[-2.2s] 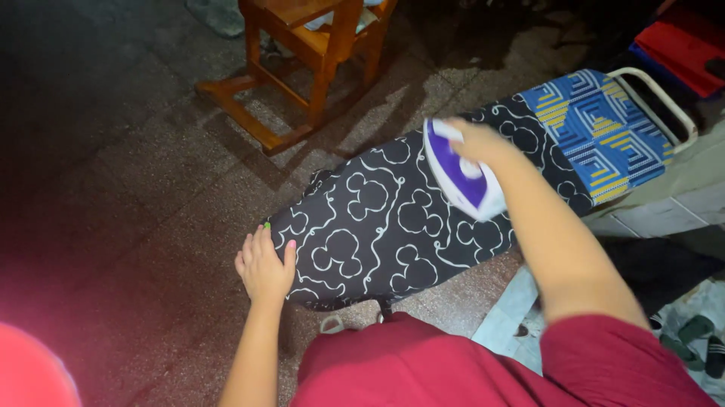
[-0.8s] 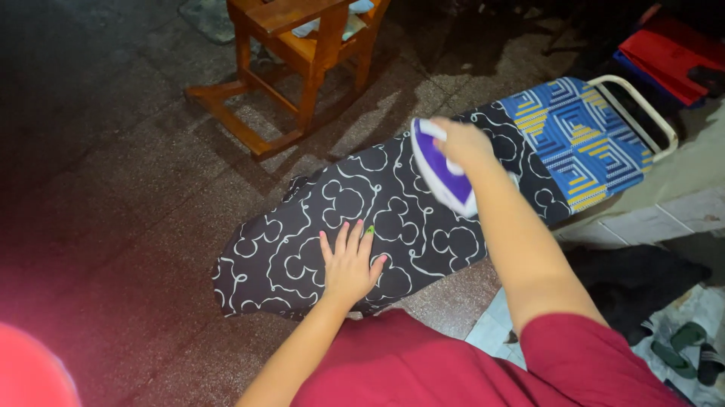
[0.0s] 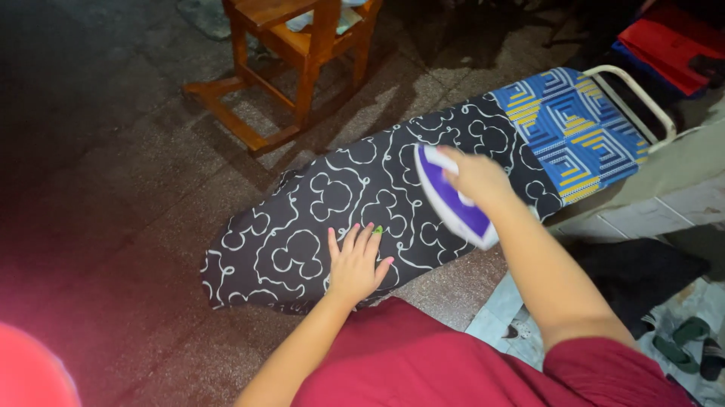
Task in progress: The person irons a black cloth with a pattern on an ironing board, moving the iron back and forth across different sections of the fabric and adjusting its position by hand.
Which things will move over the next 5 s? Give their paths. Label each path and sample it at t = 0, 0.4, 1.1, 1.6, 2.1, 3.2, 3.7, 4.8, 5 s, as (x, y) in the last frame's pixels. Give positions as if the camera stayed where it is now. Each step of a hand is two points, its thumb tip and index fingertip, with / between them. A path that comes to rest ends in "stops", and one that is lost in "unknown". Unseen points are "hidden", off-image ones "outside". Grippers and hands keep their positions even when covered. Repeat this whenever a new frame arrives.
purple and white iron: (455, 197) (460, 163) (480, 145) (490, 200) (484, 167) (551, 179) (513, 103) (488, 113) (510, 98)
left hand: (389, 259)/(377, 229) (398, 257)/(385, 229) (407, 262)/(392, 234) (397, 260)/(385, 234) (397, 259)/(385, 230) (413, 255)/(394, 224) (419, 262)/(401, 230) (430, 238)/(404, 217) (429, 240)/(402, 220)
right hand: (446, 175)/(441, 146) (447, 140)/(440, 111) (471, 120)/(468, 99) (479, 174)/(473, 146) (478, 144)/(479, 119) (538, 160)/(532, 131) (506, 80)/(502, 58) (488, 113)/(473, 94) (513, 96)/(495, 81)

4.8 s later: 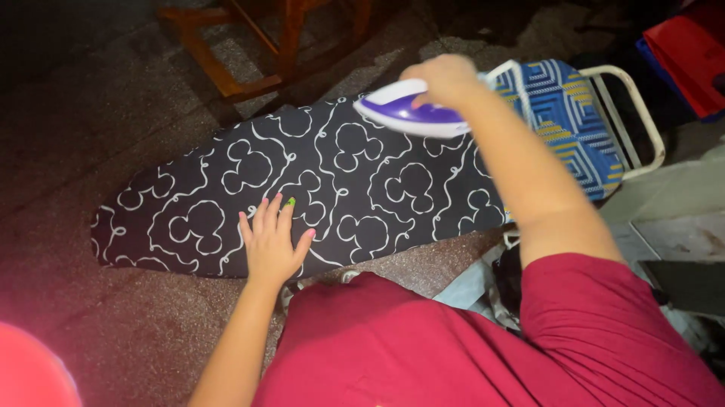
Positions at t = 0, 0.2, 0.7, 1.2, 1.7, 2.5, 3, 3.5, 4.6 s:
purple and white iron: (417, 111) (450, 99) (325, 122) (310, 121) (421, 109) (270, 137) (453, 120) (276, 167) (400, 191)
left hand: (311, 231)/(289, 203) (310, 233)/(288, 206) (314, 232)/(309, 221) (273, 232)/(257, 214) (171, 215)/(135, 200) (184, 234)/(141, 227) (189, 235)/(148, 226) (218, 247)/(166, 238) (199, 250)/(142, 248)
right hand: (416, 110)/(405, 85) (452, 98)/(438, 76) (326, 122)/(308, 106) (310, 124)/(292, 102) (416, 108)/(402, 84) (264, 137)/(252, 118) (444, 118)/(436, 93) (274, 166)/(263, 156) (385, 190)/(383, 163)

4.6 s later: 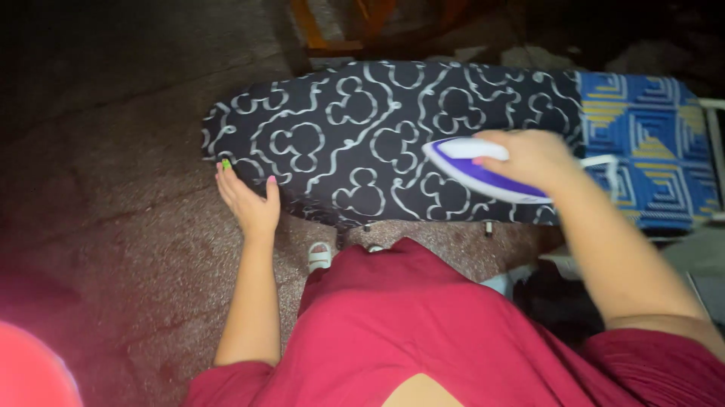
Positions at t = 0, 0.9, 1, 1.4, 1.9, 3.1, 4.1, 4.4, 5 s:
purple and white iron: (491, 171) (284, 132) (335, 111) (483, 95) (405, 137) (425, 107) (537, 121) (579, 105) (551, 202)
left hand: (272, 180)/(224, 163) (258, 174)/(212, 155) (283, 166)/(245, 142) (310, 162)/(273, 138) (248, 153)/(210, 143) (332, 150)/(311, 119) (345, 151)/(327, 117) (349, 152)/(330, 119) (437, 175)/(424, 138)
right hand: (478, 165)/(479, 140) (256, 124)/(262, 106) (314, 101)/(316, 90) (466, 69)/(473, 55) (397, 139)/(381, 116) (409, 81)/(426, 66) (532, 92)/(551, 83) (583, 68)/(602, 64) (544, 196)/(546, 169)

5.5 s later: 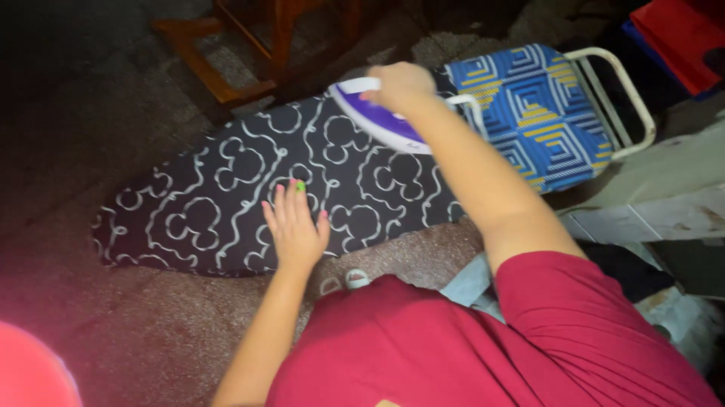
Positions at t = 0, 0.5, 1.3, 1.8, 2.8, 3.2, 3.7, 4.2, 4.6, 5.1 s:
purple and white iron: (382, 116) (439, 96) (543, 179) (634, 101) hidden hidden hidden (604, 113) stops
black cloth with white pattern: (289, 181) (289, 181) (289, 181) (289, 181) (289, 181) (309, 192) (305, 195) (273, 202) (296, 193) (295, 195)
left hand: (323, 213)/(297, 183) (322, 217)/(304, 184) (327, 215)/(310, 184) (366, 202)/(343, 178) (173, 190)/(142, 179) (130, 173)/(117, 182) (134, 160)/(128, 148) (0, 222)/outside (62, 264)/(43, 256) (112, 220)/(77, 224)
right hand: (363, 102)/(371, 87) (434, 70)/(450, 64) (528, 159)/(540, 139) (615, 90)/(627, 69) (459, 136)/(468, 121) (464, 140)/(488, 135) (482, 148)/(491, 153) (485, 212)/(488, 212) (484, 254)/(483, 252) (457, 194)/(473, 181)

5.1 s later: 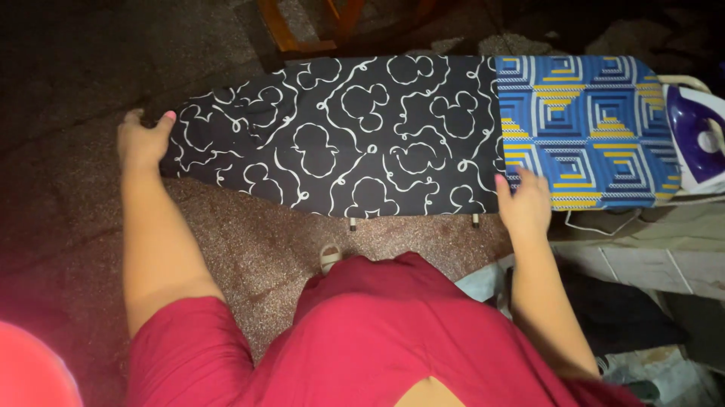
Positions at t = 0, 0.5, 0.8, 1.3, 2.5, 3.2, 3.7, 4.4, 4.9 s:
black cloth with white pattern: (344, 136) (329, 130) (317, 127) (317, 126) (339, 127) (308, 122) stops
left hand: (173, 119)/(142, 114) (137, 115)/(125, 112) (94, 119)/(87, 111) (100, 158)/(118, 157) (158, 85)/(121, 79) (222, 86)/(210, 64) (234, 134)/(209, 102) (254, 145)/(244, 119) (97, 83)/(55, 69)
right hand: (499, 179)/(519, 169) (499, 149)/(504, 152) (510, 162)/(513, 170) (498, 191)/(507, 198) (443, 155)/(450, 131) (420, 141)/(427, 124) (261, 85)/(260, 75) (371, 1)/outside (457, 36)/(461, 42)

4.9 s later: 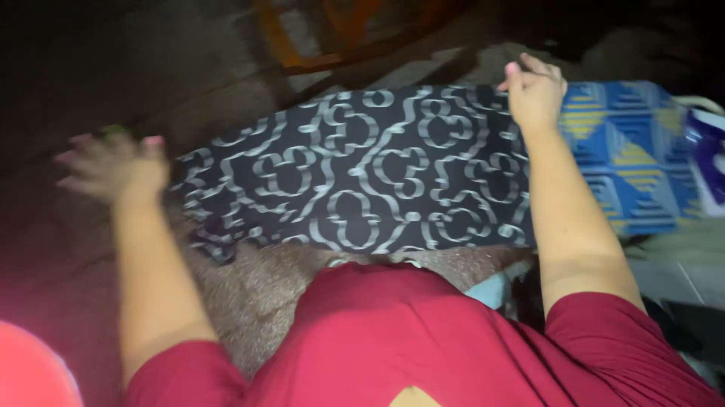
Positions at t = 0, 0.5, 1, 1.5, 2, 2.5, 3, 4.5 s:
purple and white iron: (709, 161) (680, 138) (692, 136) outside (405, 227) (268, 172) (336, 217) (255, 154)
left hand: (154, 137)/(106, 124) (421, 169)/(395, 136) (533, 215)/(528, 177) (346, 168)/(333, 145) (250, 185)/(244, 163) (273, 193)/(251, 170) (274, 195)/(247, 168) (279, 199)/(257, 183)
right hand: (507, 74)/(508, 79) (686, 125)/(714, 108) (682, 125)/(702, 106) (721, 185)/outside (411, 210)/(393, 173) (281, 142)/(260, 116) (344, 190)/(320, 163) (257, 136)/(239, 125)

